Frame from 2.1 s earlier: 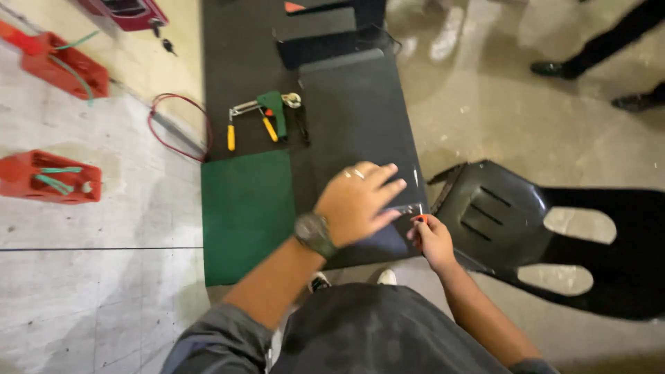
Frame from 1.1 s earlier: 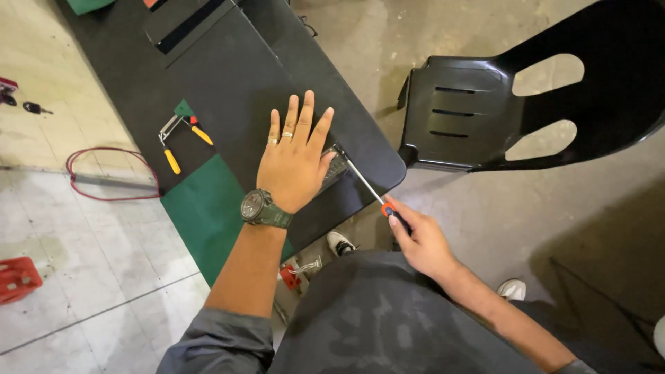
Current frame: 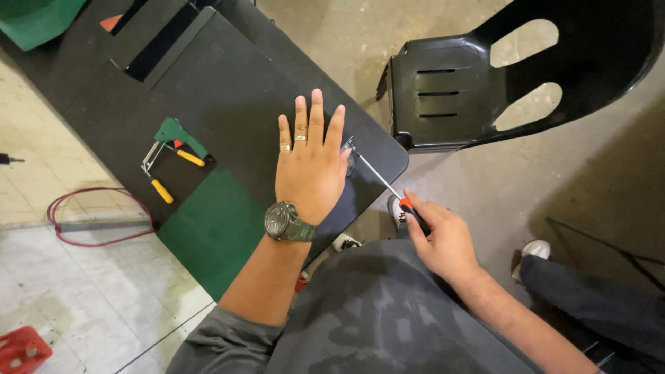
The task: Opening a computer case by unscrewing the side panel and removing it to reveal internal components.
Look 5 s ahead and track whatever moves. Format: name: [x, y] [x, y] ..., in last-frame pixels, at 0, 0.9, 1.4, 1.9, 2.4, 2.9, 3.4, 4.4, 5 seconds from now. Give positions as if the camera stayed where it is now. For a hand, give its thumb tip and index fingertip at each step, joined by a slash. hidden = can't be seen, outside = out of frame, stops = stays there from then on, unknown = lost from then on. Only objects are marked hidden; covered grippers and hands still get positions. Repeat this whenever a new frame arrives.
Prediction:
orange and black screwdriver: [405, 205] [406, 194] [401, 194] [408, 194] [400, 197] [407, 197] stops
left hand: [345, 151]/[341, 107] [339, 146]/[336, 113] [337, 147]/[334, 114] [342, 147]/[338, 116] [404, 196]/[403, 195] [407, 187]/[409, 189] [413, 182]/[416, 187] [418, 186]/[421, 192] [416, 187]/[422, 185]
right hand: [410, 220]/[406, 195] [418, 197]/[401, 191] [417, 191]/[399, 201] [435, 199]/[409, 187] [408, 222]/[405, 197] [435, 200]/[428, 229] [442, 191]/[425, 222] [425, 217]/[432, 195] [427, 217]/[435, 199]

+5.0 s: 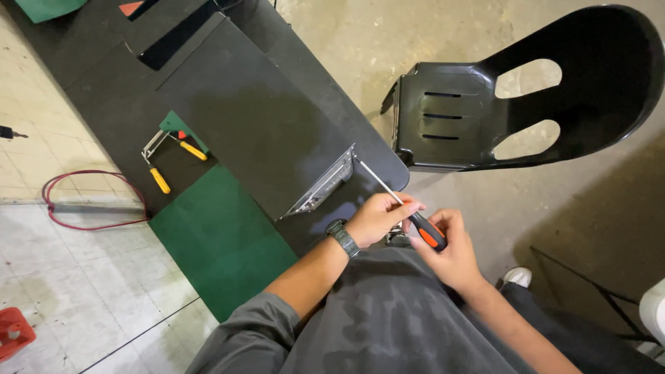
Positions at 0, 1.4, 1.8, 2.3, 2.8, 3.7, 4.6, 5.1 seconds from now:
left hand: [417, 206]/[423, 205] [414, 210]/[420, 195] [398, 195]/[409, 184] [367, 177]/[382, 170] [360, 159]/[355, 139] [368, 145]/[346, 152] stops
right hand: [424, 236]/[433, 219] [449, 215]/[425, 217] [431, 225]/[414, 220] [437, 224]/[419, 220] [439, 225]/[423, 219] [431, 220]/[423, 213] [427, 224]/[420, 218] [432, 209]/[422, 217]

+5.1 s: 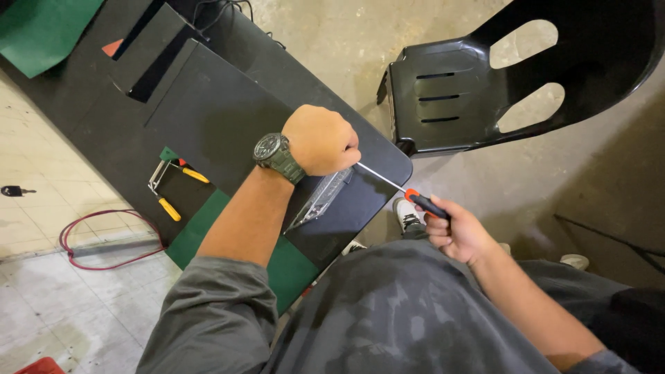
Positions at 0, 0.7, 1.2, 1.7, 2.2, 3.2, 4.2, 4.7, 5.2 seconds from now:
left hand: [353, 144]/[333, 157] [354, 146]/[332, 158] [354, 143]/[334, 157] [354, 146]/[337, 155] [353, 179]/[358, 169] [345, 162]/[353, 152] [347, 159]/[353, 153] [353, 157]/[351, 155] [356, 156]/[350, 157]
right hand: [435, 198]/[426, 208] [430, 224]/[434, 203] [454, 207]/[430, 192] [445, 212]/[442, 191] [435, 217]/[427, 201] [429, 217]/[426, 220] [434, 223]/[436, 200] [448, 210]/[425, 203] [451, 207]/[430, 199]

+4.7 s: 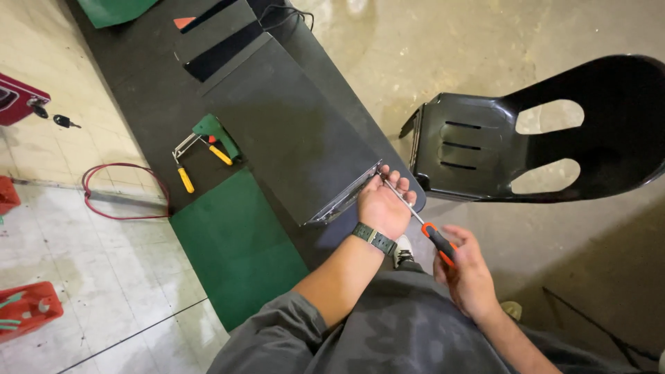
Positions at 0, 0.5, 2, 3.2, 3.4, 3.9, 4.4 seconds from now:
orange and black screwdriver: [428, 230] [431, 227] [446, 187] [426, 178] [412, 154] [399, 150] [389, 166]
black computer case: [291, 133] [291, 133] [291, 133] [291, 133] [291, 133] [303, 144] [296, 149]
small screw: [380, 175] [378, 173] hidden hidden hidden [170, 251] [170, 251]
left hand: [384, 175]/[384, 171] [387, 175]/[382, 173] [224, 245]/[223, 243] [227, 201]/[229, 193] [260, 204]/[239, 178] [291, 222]/[278, 189] [308, 232]/[272, 203]
right hand: [464, 244]/[442, 233] [467, 242]/[447, 231] [445, 197]/[435, 199] [415, 206]/[421, 203] [398, 181]/[401, 174] [390, 180]/[389, 172] [374, 184]/[386, 179]

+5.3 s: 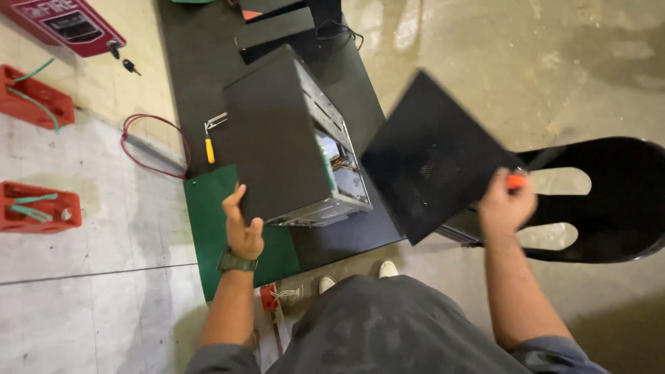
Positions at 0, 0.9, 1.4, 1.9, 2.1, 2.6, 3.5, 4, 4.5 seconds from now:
orange and black screwdriver: [514, 181] [533, 221] [508, 227] [506, 220] [473, 210] [471, 183] [404, 168] [411, 159] [409, 147]
black computer case: [294, 143] [299, 142] [295, 138] [297, 135] [295, 133] [283, 144] [320, 160] [338, 169] [340, 163]
black side panel: [436, 156] [484, 178] [465, 176] [468, 170] [464, 177] stops
left hand: [258, 219]/[243, 189] [237, 212]/[230, 190] [228, 210]/[219, 192] [231, 209]/[222, 192] [230, 207]/[220, 190] [214, 224]/[208, 203] [255, 200]/[260, 200] [283, 217]/[285, 210] [287, 207]/[289, 211]
right hand: [506, 175]/[509, 183] [526, 213]/[530, 217] [505, 228]/[507, 229] [503, 221]/[510, 224] [470, 213]/[473, 201] [463, 186]/[465, 180] [391, 171]/[395, 171] [402, 160]/[405, 156] [403, 149]/[405, 146]

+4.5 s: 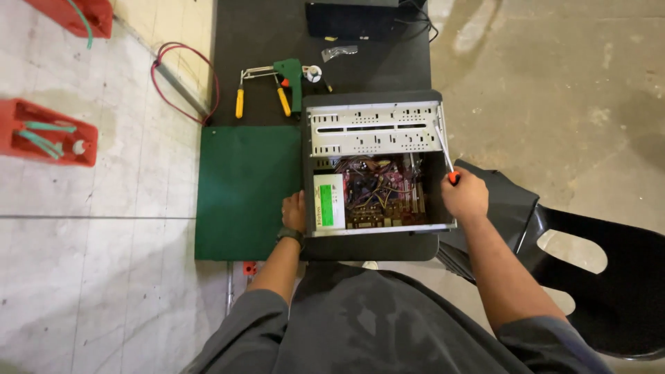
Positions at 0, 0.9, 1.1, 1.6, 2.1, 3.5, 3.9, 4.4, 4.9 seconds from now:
orange and black screwdriver: [453, 177] [425, 272] [409, 277] [408, 260] [423, 255] [510, 193] [490, 165] [462, 138] [445, 130]
black computer case: [375, 166] [374, 176] stops
left hand: [302, 189]/[302, 192] [313, 231]/[302, 201] [312, 233]/[301, 199] [307, 227]/[297, 199] [348, 214]/[347, 192] [410, 179]/[397, 175] [410, 179]/[398, 172] [413, 178]/[399, 158] [411, 178]/[397, 158]
right hand: [447, 177]/[449, 174] [415, 284]/[424, 268] [406, 292]/[412, 272] [416, 281]/[421, 263] [434, 268]/[425, 259] [527, 208]/[525, 193] [515, 160]/[514, 152] [474, 133]/[485, 121] [458, 120]/[467, 110]

